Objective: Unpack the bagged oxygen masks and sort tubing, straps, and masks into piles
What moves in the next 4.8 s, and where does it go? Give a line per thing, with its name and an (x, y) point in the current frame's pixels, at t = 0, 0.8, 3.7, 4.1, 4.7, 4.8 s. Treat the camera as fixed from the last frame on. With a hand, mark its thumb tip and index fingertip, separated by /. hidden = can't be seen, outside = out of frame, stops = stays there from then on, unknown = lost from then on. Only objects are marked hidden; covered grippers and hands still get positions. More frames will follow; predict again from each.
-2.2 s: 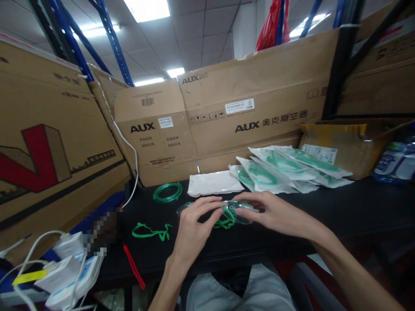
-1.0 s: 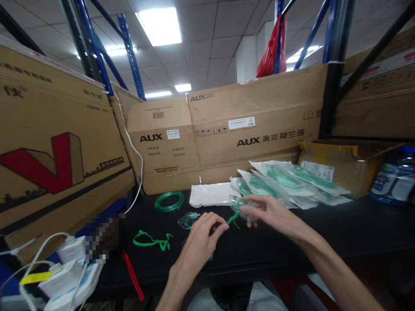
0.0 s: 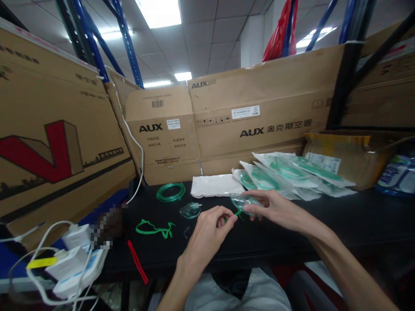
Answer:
clear green oxygen mask: (244, 202) (240, 206) (234, 233) (224, 212) stops
green elastic strap: (237, 214) (233, 219) (164, 226) stops
right hand: (240, 207)/(236, 198) (240, 210)/(234, 200) (231, 244)/(227, 229) (220, 219)/(219, 213) (223, 217)/(219, 208) (224, 217)/(220, 208)

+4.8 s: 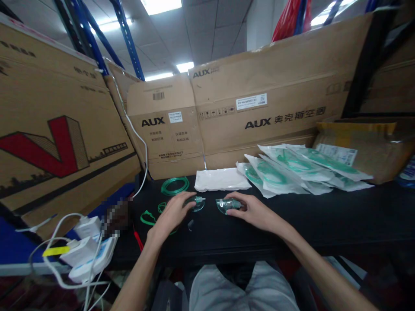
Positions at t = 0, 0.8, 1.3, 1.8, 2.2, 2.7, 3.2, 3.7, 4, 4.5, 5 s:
clear green oxygen mask: (228, 206) (221, 196) (228, 203) (235, 200) (232, 203) (231, 207) (242, 213) (244, 210) (242, 211) (237, 215) (226, 208)
left hand: (196, 201)/(198, 194) (218, 193)/(223, 194) (222, 202)/(224, 196) (224, 198)/(222, 199) (224, 199)/(224, 201) (226, 201)/(226, 204) (230, 209)/(232, 200) (225, 212)/(227, 201) (225, 213)/(229, 200) (209, 207)/(208, 200) (194, 230)/(198, 213)
right hand: (227, 211)/(224, 202) (224, 200)/(219, 188) (226, 201)/(220, 193) (227, 195)/(222, 189) (226, 197)/(220, 189) (229, 200)/(220, 194) (230, 200)/(226, 208) (230, 214)/(229, 209) (233, 210)/(229, 205) (232, 213)/(230, 207) (234, 209)/(230, 201)

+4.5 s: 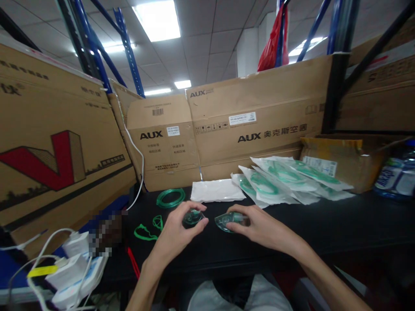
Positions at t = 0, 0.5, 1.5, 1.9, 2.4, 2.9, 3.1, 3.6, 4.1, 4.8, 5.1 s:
clear green oxygen mask: (230, 222) (220, 216) (197, 214) (184, 215) stops
white and clear packaging bag: (318, 175) (318, 175) (318, 175) (318, 175) (314, 163) (310, 152) (280, 144) (209, 178) (211, 181) (222, 185) (209, 182)
coil of green tubing: hidden hidden hidden hidden hidden hidden hidden (217, 175) (222, 181) (234, 189) (254, 192)
clear green oxygen mask: hidden hidden hidden hidden hidden hidden hidden hidden (200, 175) (217, 172) (229, 190)
green elastic strap: hidden hidden hidden hidden hidden hidden hidden hidden (206, 172) (225, 175) (234, 186)
left hand: (205, 218)/(205, 211) (190, 244)/(194, 225) (191, 215)/(194, 208) (185, 211)/(190, 201) (207, 218)/(211, 211) (218, 216)/(221, 208) (240, 209)/(238, 193) (207, 175)/(215, 174) (202, 183)/(205, 178) (210, 183)/(212, 183) (190, 180)/(192, 180)
right hand: (228, 224)/(226, 218) (230, 220)/(226, 211) (201, 217)/(197, 208) (211, 210)/(204, 192) unknown

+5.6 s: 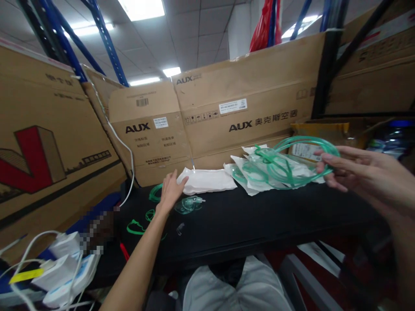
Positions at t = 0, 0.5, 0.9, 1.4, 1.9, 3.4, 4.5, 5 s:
coil of green tubing: (302, 161) (287, 166) (277, 169) (263, 182) (253, 210) (252, 215) (265, 220) (250, 201)
clear green oxygen mask: (261, 162) (253, 170) (249, 171) (235, 185) (228, 206) (214, 222) hidden (212, 224)
green elastic strap: (271, 160) (258, 168) (253, 172) (242, 187) (242, 211) (227, 217) hidden (220, 220)
left hand: (188, 178)/(180, 172) (210, 187)/(207, 182) (230, 184)/(227, 178) (224, 175)/(222, 171) (235, 207)/(234, 203) (216, 211)/(217, 210) (248, 207)/(245, 198) (238, 184)/(240, 184)
right hand: (318, 162)/(318, 161) (302, 159)/(302, 163) (290, 161)/(292, 168) (271, 173)/(271, 175) (258, 200)/(255, 188) (241, 205)/(236, 208) (269, 203)/(266, 201) (241, 182)/(240, 177)

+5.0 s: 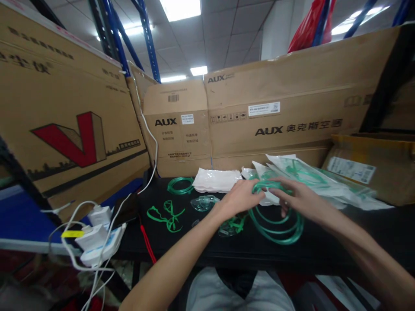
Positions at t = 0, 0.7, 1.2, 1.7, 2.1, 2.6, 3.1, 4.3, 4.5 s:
coil of green tubing: (276, 213) (180, 175) (174, 176) (171, 169) (174, 167) (177, 170) (179, 176) (181, 183) (181, 183)
left hand: (263, 192)/(265, 192) (174, 172)/(172, 172) (170, 171)/(169, 172) (172, 170)/(168, 161) (165, 162)/(173, 167) (173, 163)/(175, 168) (176, 171)/(177, 164) (173, 178)/(170, 179) (171, 173)/(169, 173)
right hand: (267, 190)/(265, 184) (186, 166)/(186, 168) (179, 170)/(178, 170) (175, 162)/(174, 163) (181, 156)/(179, 157) (178, 163)/(176, 164) (180, 168)/(179, 167) (189, 165)/(190, 164) (210, 170)/(206, 170)

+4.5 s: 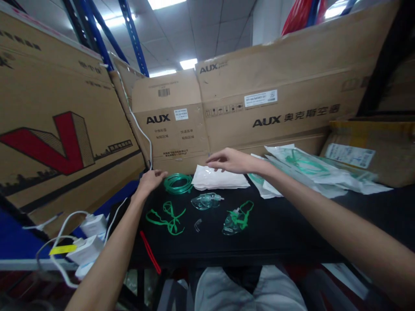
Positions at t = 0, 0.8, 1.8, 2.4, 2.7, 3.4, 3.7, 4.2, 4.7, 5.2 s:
clear green oxygen mask: (234, 222) (230, 208) (249, 188) (258, 189) (245, 198) (246, 203) (247, 203) (251, 199) (249, 198) (265, 197)
green elastic strap: (243, 214) (239, 244) (241, 209) (262, 224) (251, 232) (244, 225) (252, 229) (260, 241) (260, 237) (247, 217)
left hand: (168, 173)/(166, 173) (230, 203)/(236, 202) (231, 212)/(228, 213) (216, 209)/(216, 195) (239, 213)/(241, 208) (233, 218)/(231, 218) (241, 220)/(240, 225) (242, 206)/(238, 209) (242, 208)/(241, 209) (240, 212)/(240, 217)
right hand: (209, 166)/(205, 166) (238, 210)/(230, 210) (251, 193)/(250, 187) (260, 191)/(259, 191) (247, 204)/(243, 198) (248, 205)/(244, 199) (249, 209)/(246, 200) (255, 205)/(249, 196) (255, 209)/(245, 195) (275, 201)/(261, 187)

